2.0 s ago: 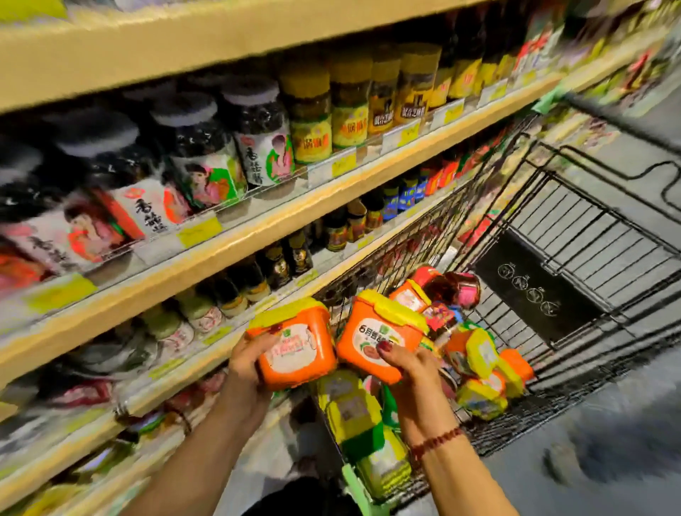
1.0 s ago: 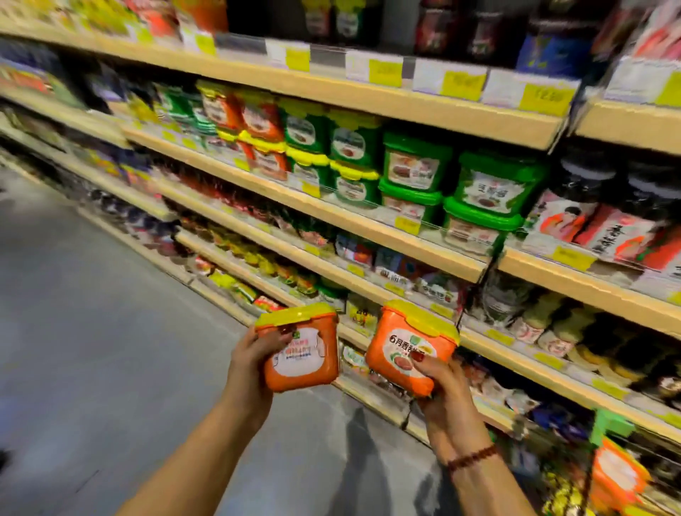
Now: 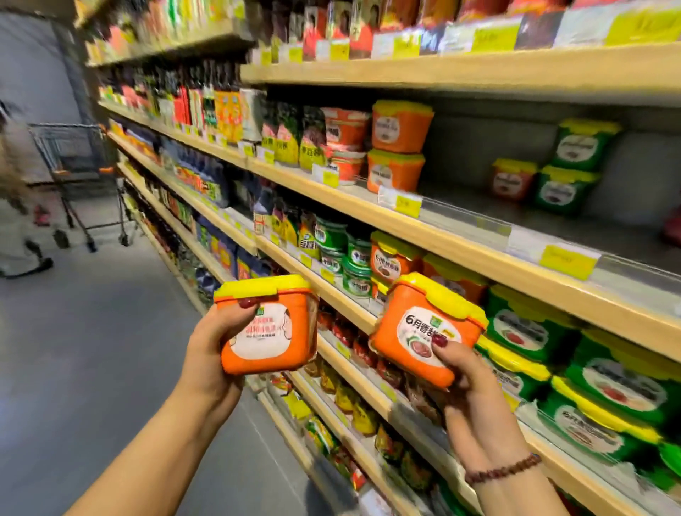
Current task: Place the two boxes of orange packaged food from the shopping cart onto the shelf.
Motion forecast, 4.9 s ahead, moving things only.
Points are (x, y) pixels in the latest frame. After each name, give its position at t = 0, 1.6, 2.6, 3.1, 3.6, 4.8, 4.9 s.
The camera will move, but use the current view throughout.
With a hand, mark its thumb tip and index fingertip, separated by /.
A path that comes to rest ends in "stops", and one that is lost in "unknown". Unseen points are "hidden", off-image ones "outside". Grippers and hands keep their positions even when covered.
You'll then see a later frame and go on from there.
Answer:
orange tub with yellow lid: (428, 330) (379, 154) (392, 175) (386, 180) (382, 185) stops
orange tub with yellow lid: (267, 325) hidden hidden (327, 164) (370, 149) (424, 147) (422, 146)
right hand: (424, 352)/(422, 324) (354, 143)/(369, 154) (365, 175)/(397, 166) (372, 173)/(397, 160) (353, 121)/(347, 131) (366, 118)/(418, 99) (364, 122)/(417, 102)

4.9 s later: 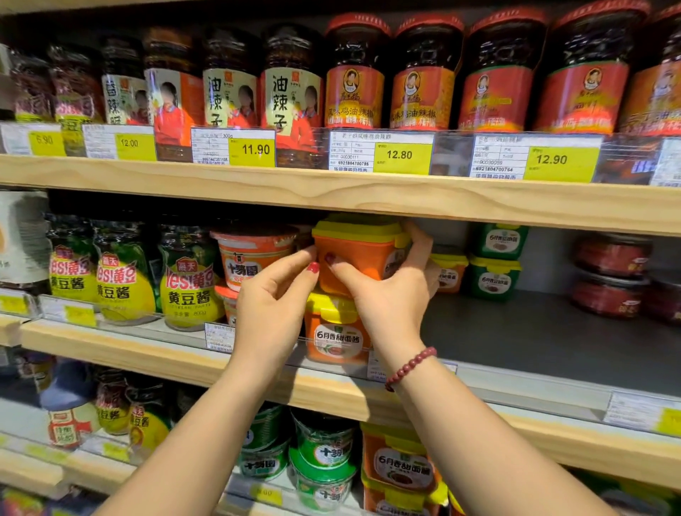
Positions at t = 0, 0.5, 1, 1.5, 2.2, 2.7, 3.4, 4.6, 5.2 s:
orange tub with yellow lid: (360, 256) (355, 258) (345, 257) (339, 255) (348, 252) (354, 249) (354, 249) hidden hidden
left hand: (312, 268)/(318, 246) (339, 279)/(321, 250) (318, 270)/(323, 271) (321, 285)/(320, 266) (328, 291)/(314, 260) (330, 296)/(314, 272) outside unknown
right hand: (328, 260)/(398, 222) (366, 273)/(372, 258) (360, 280)/(376, 264) (356, 280)/(368, 272) (365, 279)/(372, 270) (369, 286)/(377, 275) outside unknown

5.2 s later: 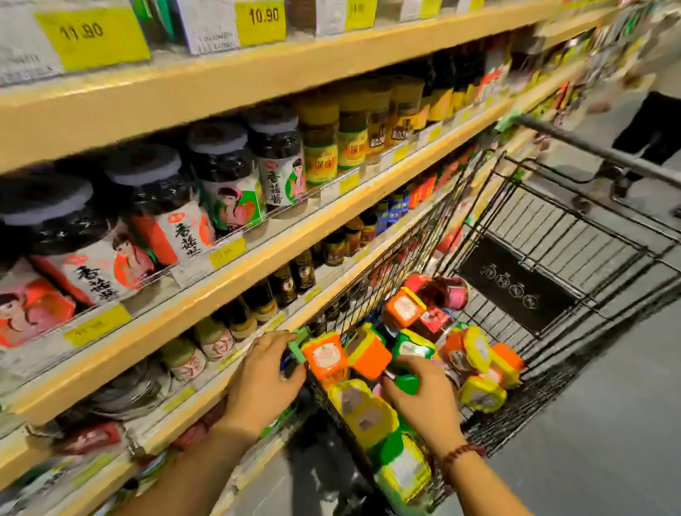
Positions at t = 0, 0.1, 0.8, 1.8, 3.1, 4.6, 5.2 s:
orange tub with yellow lid: (368, 353) (368, 353) (361, 353) (407, 334) (396, 333) (381, 348) (258, 468)
orange tub with yellow lid: (466, 349) (466, 349) (466, 349) (466, 349) (465, 347) (445, 332) (352, 372)
left hand: (302, 364)/(297, 335) (310, 359)/(301, 334) (335, 367)/(316, 351) (388, 328)/(375, 330) (396, 311)/(393, 319) (377, 324)/(366, 331) outside/(225, 419)
right hand: (380, 380)/(388, 361) (381, 367)/(386, 347) (360, 354)/(370, 342) (424, 332)/(409, 318) (472, 342)/(482, 340) (477, 314)/(450, 314) (372, 385)/(344, 353)

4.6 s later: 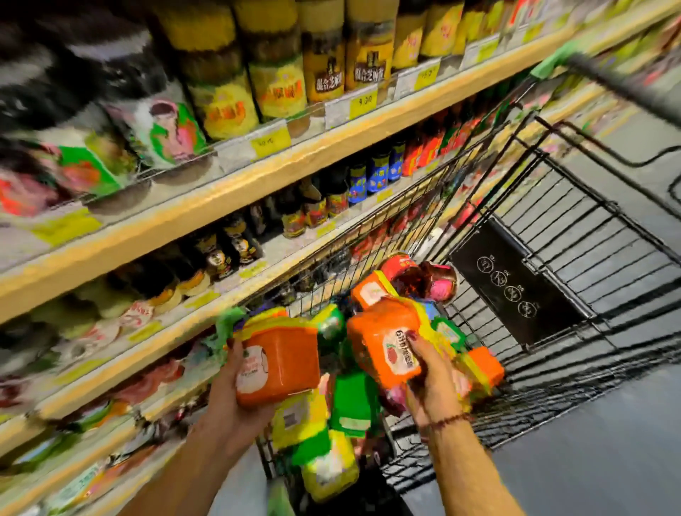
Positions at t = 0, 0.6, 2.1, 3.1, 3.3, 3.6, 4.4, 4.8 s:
orange tub with yellow lid: (278, 361) outside hidden hidden hidden hidden hidden hidden
orange tub with yellow lid: (389, 340) (182, 423) hidden hidden hidden hidden hidden hidden
left hand: (251, 342)/(274, 333) outside unknown
right hand: (404, 341)/(394, 323) (116, 470)/(172, 383) unknown

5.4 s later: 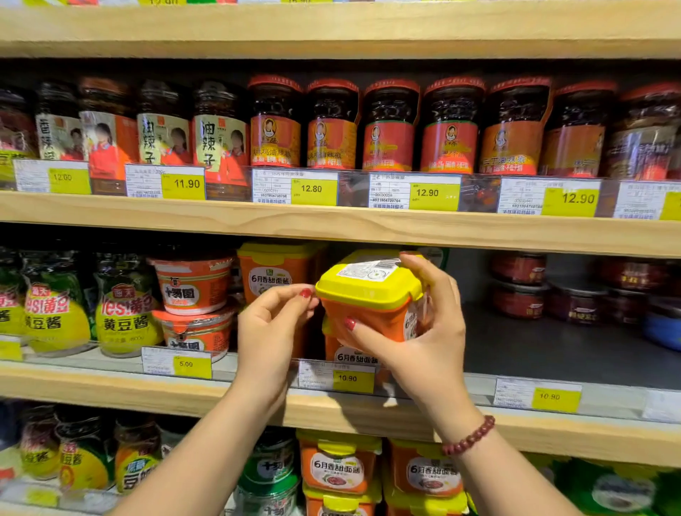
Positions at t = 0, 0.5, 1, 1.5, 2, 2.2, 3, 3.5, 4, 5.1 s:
orange tub with yellow lid: (372, 300) (372, 281) (372, 282) (362, 282) (357, 274) (357, 274) (357, 274) (357, 274) hidden hidden
left hand: (307, 296)/(314, 289) (333, 327)/(332, 291) (362, 316)/(342, 287) (340, 313)/(334, 293) (336, 321)/(323, 296) (322, 322)/(317, 300) (354, 337)/(342, 305) (596, 465)/(580, 415) unknown
right hand: (353, 323)/(398, 255) (340, 282)/(396, 248) (377, 306)/(381, 294) (363, 318)/(376, 304) (351, 318)/(366, 302) (354, 317)/(365, 307) (381, 332)/(391, 312) outside/(673, 489) unknown

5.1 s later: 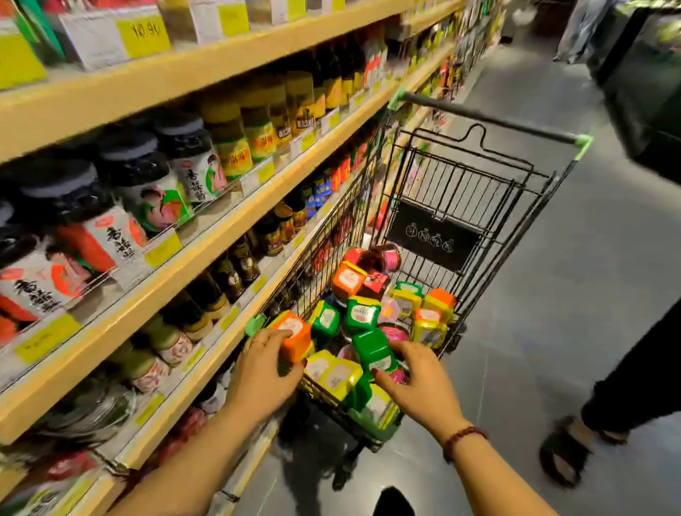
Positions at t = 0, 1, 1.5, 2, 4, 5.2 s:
orange tub with yellow lid: (291, 335) (285, 332) (295, 331) (318, 288) (316, 311) (269, 328)
orange tub with yellow lid: (349, 280) (349, 280) (349, 280) (349, 280) (347, 275) (342, 249)
left hand: (303, 361)/(292, 329) (274, 361)/(253, 365) (275, 366)/(258, 361) (292, 306)/(289, 308) (295, 297)/(301, 302) (247, 311)/(240, 319)
right hand: (372, 371)/(384, 343) (283, 347)/(289, 313) (286, 336)/(303, 308) (329, 270)/(314, 286) (333, 275)/(349, 283) (356, 247)/(309, 261)

